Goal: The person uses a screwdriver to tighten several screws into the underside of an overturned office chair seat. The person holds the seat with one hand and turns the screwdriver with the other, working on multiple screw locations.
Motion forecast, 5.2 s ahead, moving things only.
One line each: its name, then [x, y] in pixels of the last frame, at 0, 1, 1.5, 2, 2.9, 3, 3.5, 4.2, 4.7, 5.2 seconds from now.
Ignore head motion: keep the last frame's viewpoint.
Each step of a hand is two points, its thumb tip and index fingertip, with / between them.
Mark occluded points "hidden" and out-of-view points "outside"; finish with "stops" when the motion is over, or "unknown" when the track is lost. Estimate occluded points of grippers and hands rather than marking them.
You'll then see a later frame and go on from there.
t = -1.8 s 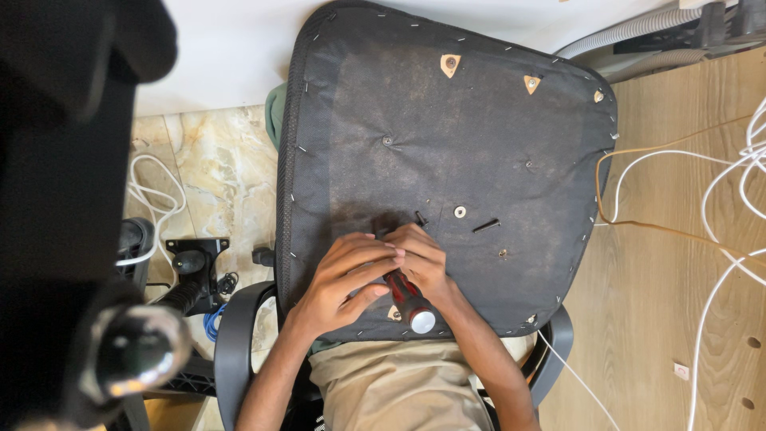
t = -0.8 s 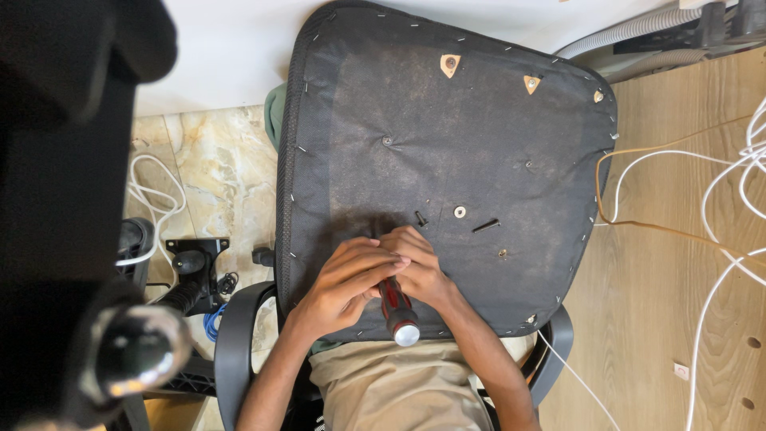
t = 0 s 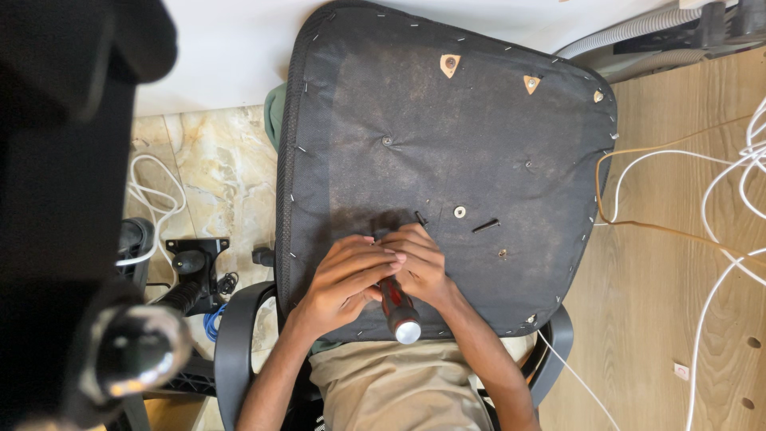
left hand: [389, 296]/[395, 263] [384, 281]/[394, 251] [391, 289]/[379, 264] [388, 289]/[384, 268] [379, 288]/[383, 268] [383, 287]/[378, 269] [385, 291]/[390, 261] [379, 295]/[388, 264] [387, 289]/[383, 264] [389, 296]/[387, 262]
right hand: [382, 256]/[384, 253] [375, 270]/[384, 260] [378, 256]/[386, 253] [378, 263]/[379, 256] [383, 256]/[379, 254] [379, 258]/[379, 257] [380, 260]/[384, 254] [384, 254]/[385, 257] [378, 264]/[381, 258] [387, 252]/[385, 254]

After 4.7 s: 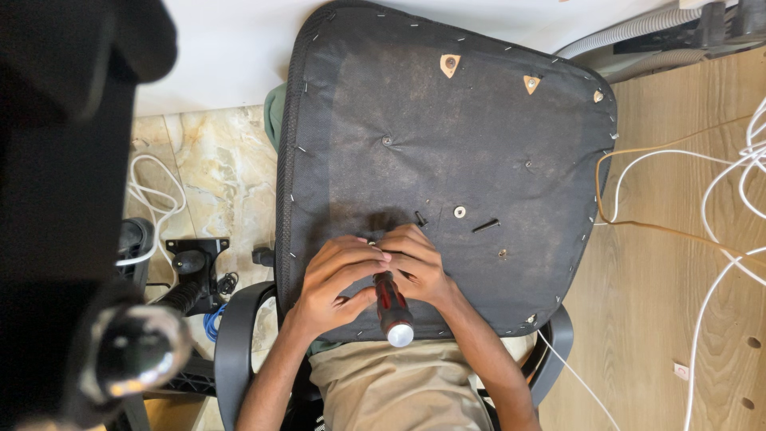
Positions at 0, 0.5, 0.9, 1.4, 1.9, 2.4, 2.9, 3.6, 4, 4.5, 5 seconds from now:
red and black screwdriver: [389, 298] [392, 301] [385, 299] [404, 293] [395, 299] [392, 298] [387, 299] [397, 300] [406, 291] [388, 305] [372, 313]

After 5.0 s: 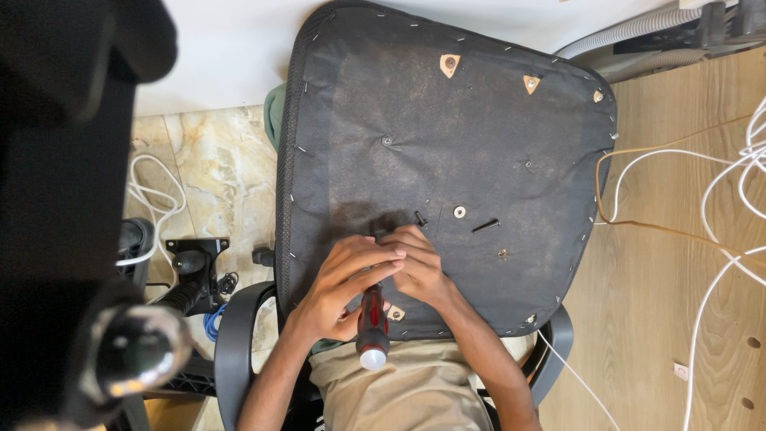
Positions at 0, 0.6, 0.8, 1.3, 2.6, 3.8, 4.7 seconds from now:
red and black screwdriver: [372, 314] [382, 306] [395, 297] [399, 301] [388, 315] [392, 308] [404, 291]
right hand: [386, 254]/[383, 253] [382, 254]/[382, 249] [383, 257]/[384, 252] [375, 269]/[381, 260] [378, 261]/[380, 256] [386, 256]/[385, 257] [378, 263]/[384, 256]

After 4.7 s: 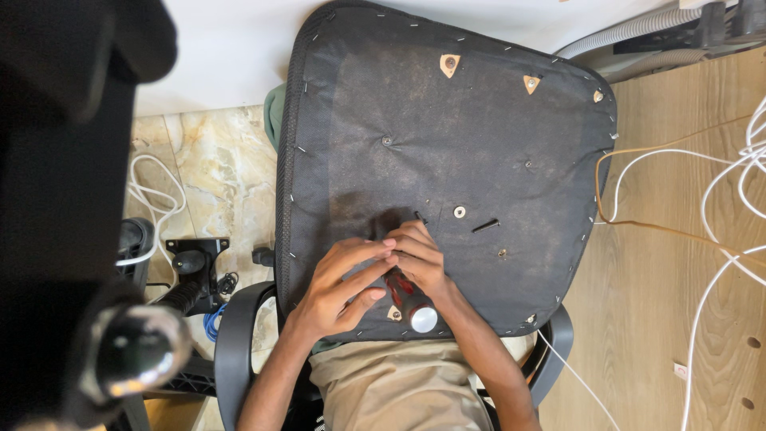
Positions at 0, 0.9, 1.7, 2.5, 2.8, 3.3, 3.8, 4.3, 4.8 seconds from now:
red and black screwdriver: [405, 291] [395, 307] [401, 315] [389, 302] [383, 311] [379, 323] [374, 321] [398, 307] [425, 298]
left hand: [385, 292]/[391, 260] [394, 297]/[384, 269] [394, 304]/[391, 280] [377, 289]/[385, 267] [390, 293]/[380, 276] [377, 311]/[400, 281] [402, 308]/[376, 281] [389, 294]/[389, 272] [367, 264]/[376, 231]

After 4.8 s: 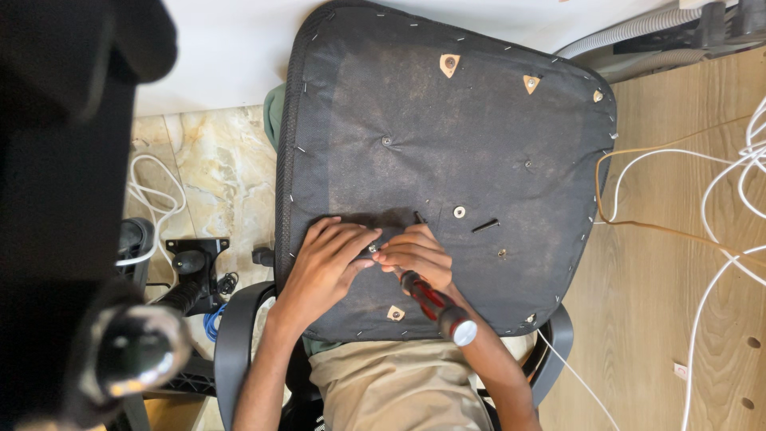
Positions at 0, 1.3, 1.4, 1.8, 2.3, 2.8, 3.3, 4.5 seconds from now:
red and black screwdriver: [426, 297] [549, 201] [544, 203] [537, 196] [511, 163] [478, 140] [437, 132] [434, 159]
silver screw: [372, 249] hidden hidden hidden [361, 284] stops
left hand: [367, 264]/[377, 231] [382, 246]/[380, 234] [380, 256]/[387, 242] [409, 261]/[411, 240] [389, 193]/[388, 176] [377, 153]/[377, 136] [398, 163]/[393, 125] [419, 157]/[407, 135]
right hand: [380, 266]/[383, 260] [485, 238]/[487, 234] [481, 239]/[484, 232] [479, 238]/[480, 232] [438, 198]/[442, 194] [409, 141]/[410, 136] [400, 142]/[398, 135] [413, 181]/[440, 135]

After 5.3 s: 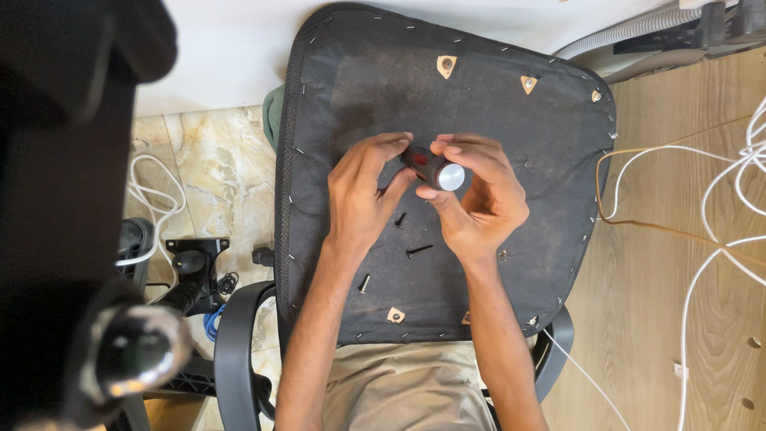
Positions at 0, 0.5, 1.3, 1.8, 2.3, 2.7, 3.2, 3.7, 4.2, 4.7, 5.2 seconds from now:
red and black screwdriver: [427, 165] [428, 158] [433, 146] [434, 145] [430, 151] [428, 150] [427, 154] [427, 152] [427, 153] [422, 152] [444, 159]
left hand: [415, 168]/[403, 139] [413, 162]/[411, 134] [444, 164]/[427, 123] [405, 173]/[433, 113] [439, 161]/[420, 136] [419, 172]/[426, 122] [427, 165]/[422, 131] [415, 160]/[424, 125] [430, 159]/[416, 132] [406, 158]/[416, 126] [427, 170]/[437, 128]
right hand: [417, 191]/[450, 150] [433, 179]/[453, 158] [427, 185]/[459, 147] [438, 181]/[459, 141] [409, 194]/[458, 150] [413, 193]/[450, 149] [422, 197]/[449, 160] [411, 204]/[448, 163] [417, 203]/[451, 164] [418, 194]/[450, 156] [441, 199]/[472, 158]

